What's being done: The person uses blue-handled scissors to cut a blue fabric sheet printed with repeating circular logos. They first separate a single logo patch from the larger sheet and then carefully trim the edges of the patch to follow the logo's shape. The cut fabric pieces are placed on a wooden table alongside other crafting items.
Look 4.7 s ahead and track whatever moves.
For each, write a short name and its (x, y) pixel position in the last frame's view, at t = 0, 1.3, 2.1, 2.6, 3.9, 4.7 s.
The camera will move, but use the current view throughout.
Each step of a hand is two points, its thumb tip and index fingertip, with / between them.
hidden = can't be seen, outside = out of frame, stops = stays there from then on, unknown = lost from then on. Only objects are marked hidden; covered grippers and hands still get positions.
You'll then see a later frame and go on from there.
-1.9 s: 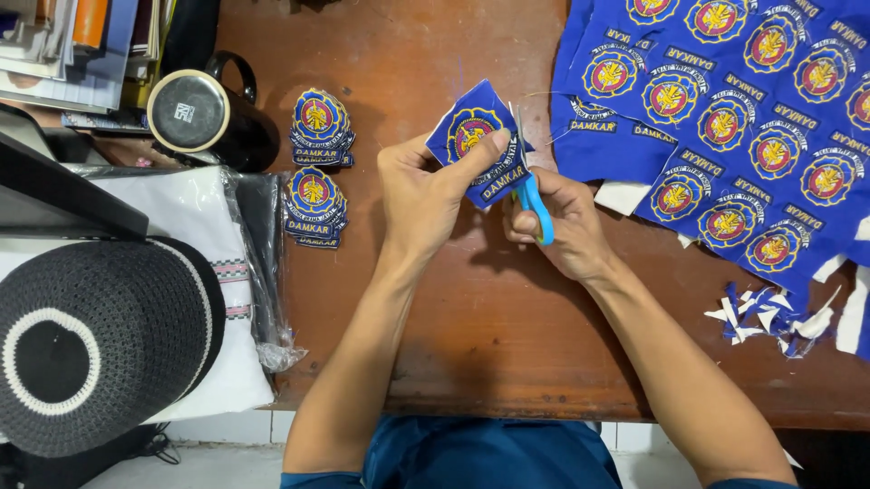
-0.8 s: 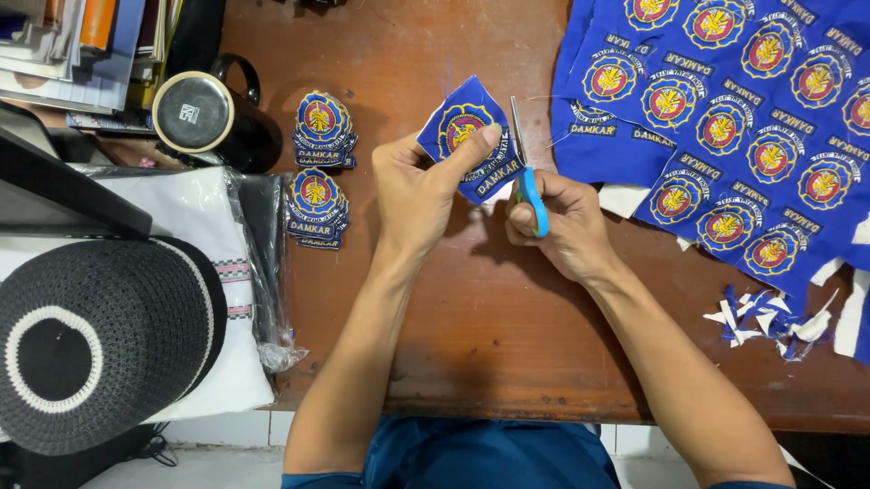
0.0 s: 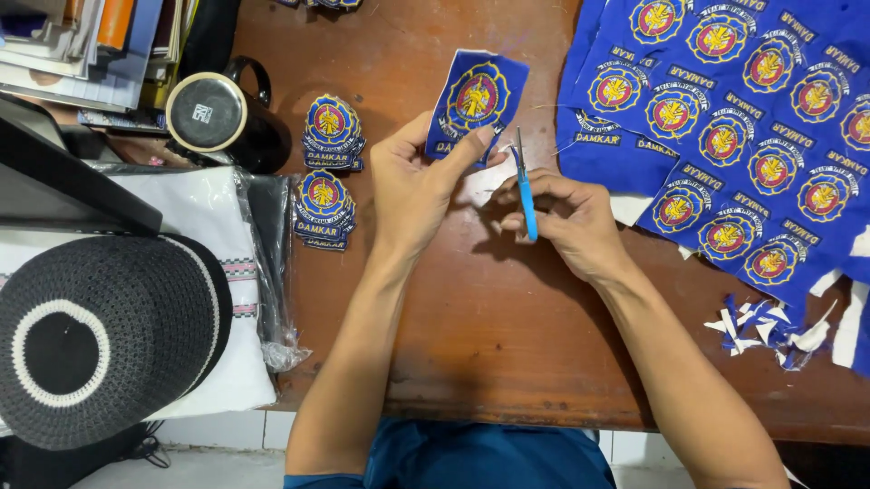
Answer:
blue-handled scissors: (523, 183) (531, 201) (534, 201) (531, 200) (524, 205) (524, 207)
blue fabric logo patch: (476, 106) (503, 124) (508, 122) (514, 125) (526, 140) (519, 143)
left hand: (497, 129)/(487, 124) (508, 157)/(493, 138) (506, 156)/(494, 133) (511, 146)/(496, 115) (492, 141)/(493, 124) (489, 138)/(492, 127)
right hand: (497, 221)/(510, 206) (502, 255)/(533, 254) (509, 257)/(519, 252) (503, 259)/(530, 254) (517, 263)/(534, 258) (523, 262)/(533, 260)

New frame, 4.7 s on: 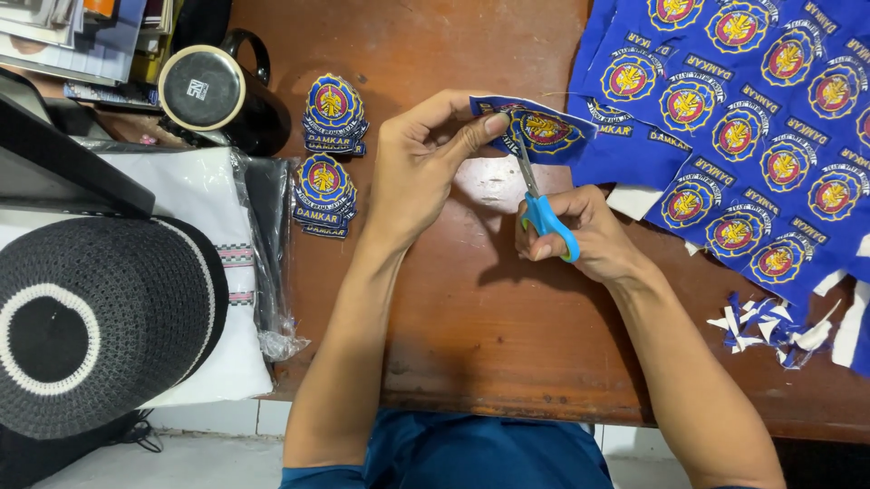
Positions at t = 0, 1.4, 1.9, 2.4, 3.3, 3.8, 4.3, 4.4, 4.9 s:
blue fabric logo patch: (534, 129) (529, 136) stops

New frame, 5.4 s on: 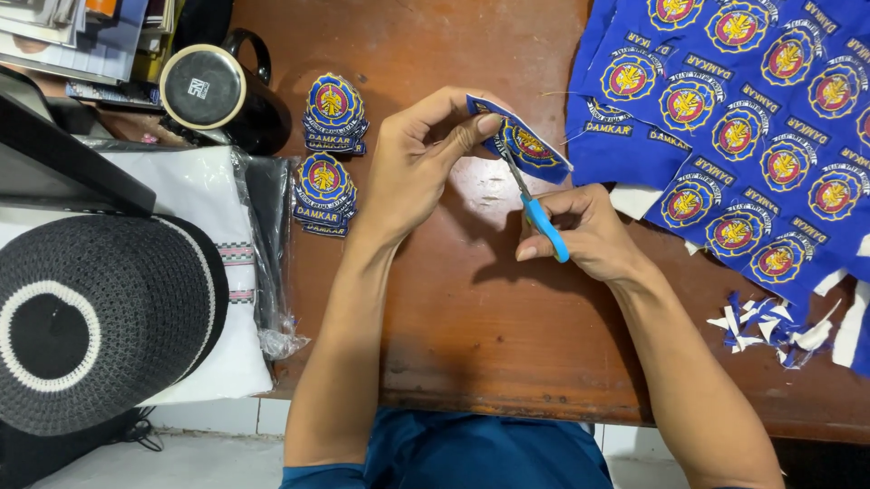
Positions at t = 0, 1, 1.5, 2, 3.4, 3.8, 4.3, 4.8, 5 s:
blue fabric logo patch: (522, 139) (524, 141) (523, 141) (519, 131) (530, 120) (529, 119) (527, 121) (532, 114) (532, 127)

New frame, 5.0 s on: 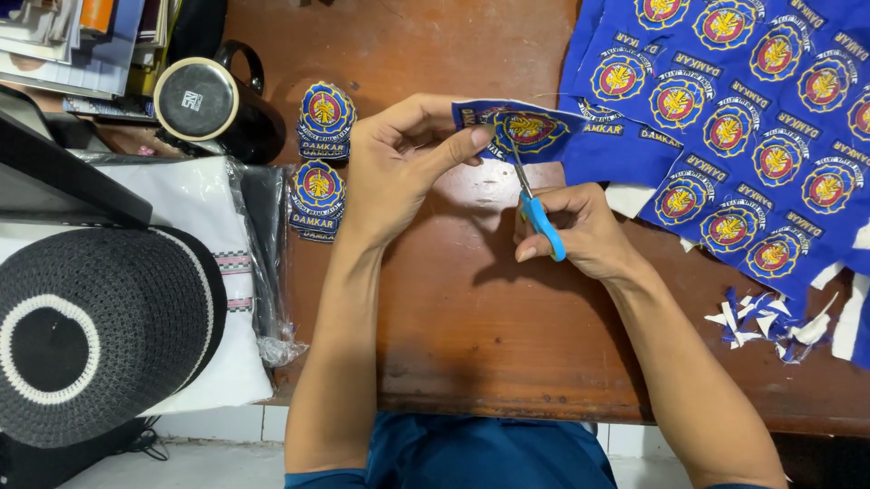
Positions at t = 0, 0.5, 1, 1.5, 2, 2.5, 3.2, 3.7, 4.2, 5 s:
blue-handled scissors: (527, 196) (528, 196) (521, 207) (521, 211) (518, 217) stops
blue fabric logo patch: (519, 130) (526, 142) (524, 158) (526, 159) (521, 169) (515, 177) (514, 175) (519, 177) stops
left hand: (487, 138)/(479, 118) (493, 146)/(490, 126) (491, 141)/(495, 127) (493, 142)/(499, 123) (493, 148)/(496, 139) (489, 154)/(496, 143) (486, 151)/(495, 136) (487, 153)/(495, 139) (492, 157)/(497, 141) (496, 160)/(501, 140)
right hand: (515, 254)/(542, 248) (518, 256)/(545, 250) (515, 267)/(554, 251) (520, 275)/(535, 258) stops

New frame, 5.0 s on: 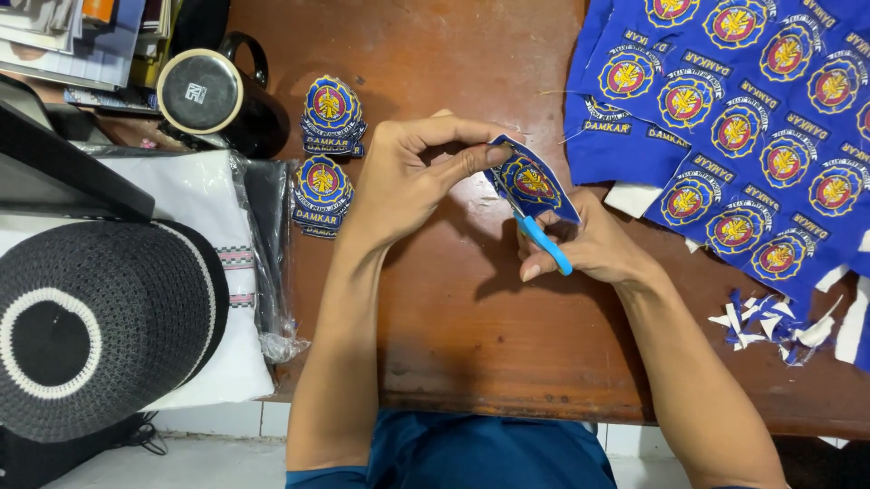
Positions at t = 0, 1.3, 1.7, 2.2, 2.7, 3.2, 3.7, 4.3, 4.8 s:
blue-handled scissors: (522, 216) (522, 214) (521, 214) (520, 214) (521, 214) (526, 215) (542, 213) (627, 153) (617, 148)
blue fabric logo patch: (529, 181) (529, 180) (526, 178) (524, 175) (524, 175) (523, 154) (510, 98) (550, 150) (550, 155)
left hand: (504, 157)/(509, 137) (505, 158)/(512, 138) (502, 157)/(509, 137) (498, 156)/(504, 138) (499, 154)/(507, 141) (498, 130)/(498, 113) (486, 123)/(466, 72) (531, 179)/(541, 135) (533, 186)/(543, 143)
right hand: (518, 274)/(553, 261) (518, 274)/(546, 260) (517, 272)/(546, 259) (517, 271)/(554, 258) (517, 271)/(555, 259) (517, 277)/(531, 261) (528, 279)/(553, 257) (561, 162)/(580, 150) (556, 163)/(574, 152)

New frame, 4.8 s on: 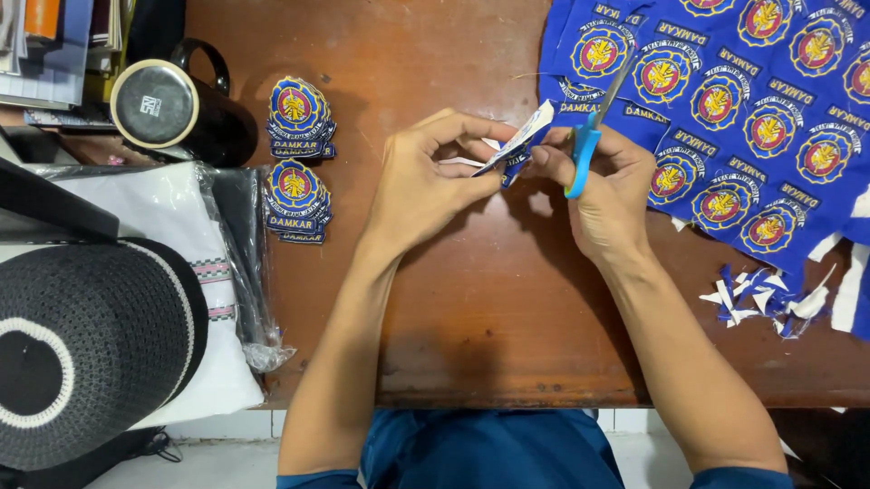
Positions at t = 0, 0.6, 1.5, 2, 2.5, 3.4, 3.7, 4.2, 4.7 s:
blue-handled scissors: (590, 132) (592, 134) (539, 188) (529, 191) (527, 195) (525, 204) stops
blue fabric logo patch: (521, 144) (511, 143) (479, 120) (476, 126) (477, 138) (480, 150) stops
left hand: (503, 178)/(509, 132) (505, 172)/(509, 133) (477, 152)/(472, 113) (464, 148)/(461, 125) (462, 156)/(460, 135) (461, 169)/(461, 143) stops
right hand: (529, 151)/(547, 139) (529, 159)/(549, 146) (520, 242)/(555, 230) (507, 237)/(554, 224) (512, 245)/(562, 229) (515, 254)/(572, 241) stops

